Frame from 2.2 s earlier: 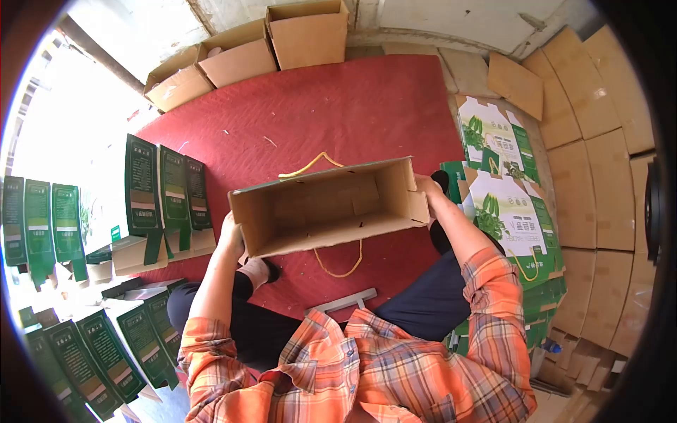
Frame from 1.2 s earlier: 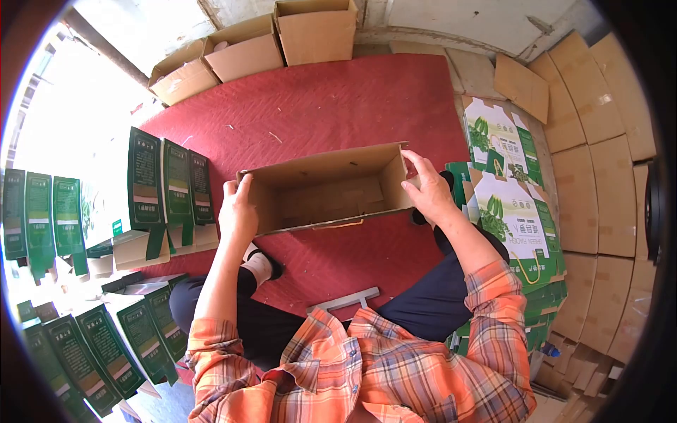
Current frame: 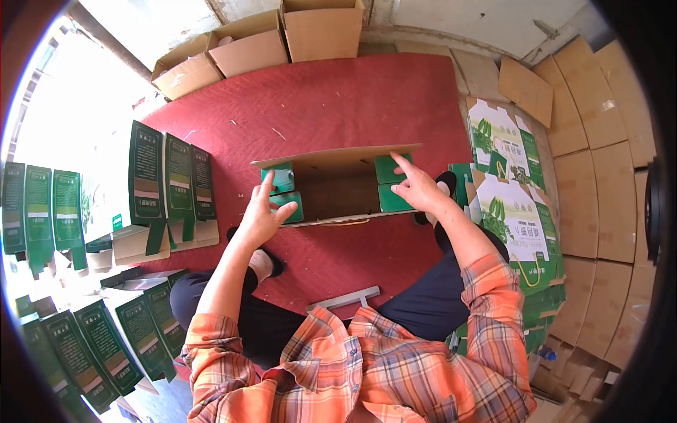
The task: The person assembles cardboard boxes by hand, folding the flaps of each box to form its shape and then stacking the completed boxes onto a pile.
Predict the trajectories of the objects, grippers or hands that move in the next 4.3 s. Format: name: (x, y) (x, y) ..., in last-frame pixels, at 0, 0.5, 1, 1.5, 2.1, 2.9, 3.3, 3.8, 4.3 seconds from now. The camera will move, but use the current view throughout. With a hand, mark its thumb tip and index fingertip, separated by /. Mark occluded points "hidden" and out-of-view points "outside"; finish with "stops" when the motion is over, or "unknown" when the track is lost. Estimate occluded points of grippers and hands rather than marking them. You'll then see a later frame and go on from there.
green and white carton with yellow handles: (338, 190) (339, 193) (340, 192) (340, 192) (336, 184) (90, 135) (93, 177) (96, 171) (96, 171)
left hand: (294, 202)/(267, 167) (284, 190)/(278, 181) (304, 223)/(311, 184) (306, 218)/(313, 179) (313, 214)/(311, 179) (72, 185)/(77, 170) (71, 214)/(79, 201) (72, 222)/(77, 227) (313, 218)/(316, 196)
right hand: (393, 188)/(394, 148) (387, 185)/(392, 168) (375, 211)/(374, 182) (381, 209)/(372, 179) (375, 205)/(370, 164) (412, 162)/(409, 146) (402, 172)/(399, 158) (425, 169)/(422, 155) (490, 227)/(506, 215)

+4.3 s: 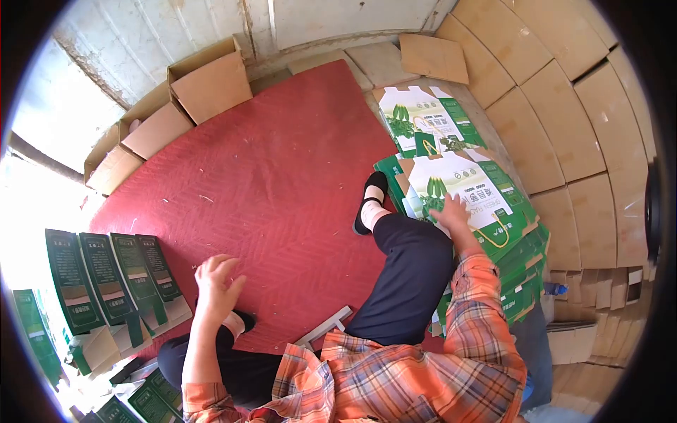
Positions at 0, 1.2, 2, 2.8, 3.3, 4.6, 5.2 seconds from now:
green and white carton with yellow handles: (468, 198) (464, 94) (243, 234) (233, 262) (235, 260) (240, 258) (241, 259)
left hand: (239, 278)/(234, 258) (235, 259)/(227, 236) (164, 259)/(159, 249) (148, 278)/(164, 258) (183, 279)/(167, 250) (190, 287)/(157, 258) (209, 279)/(194, 243)
right hand: (432, 211)/(445, 192) (540, 123)/(539, 123) (350, 159)/(363, 131) (325, 189)/(339, 135) (325, 212)/(311, 154) (330, 189)/(316, 170) (319, 206)/(288, 191)

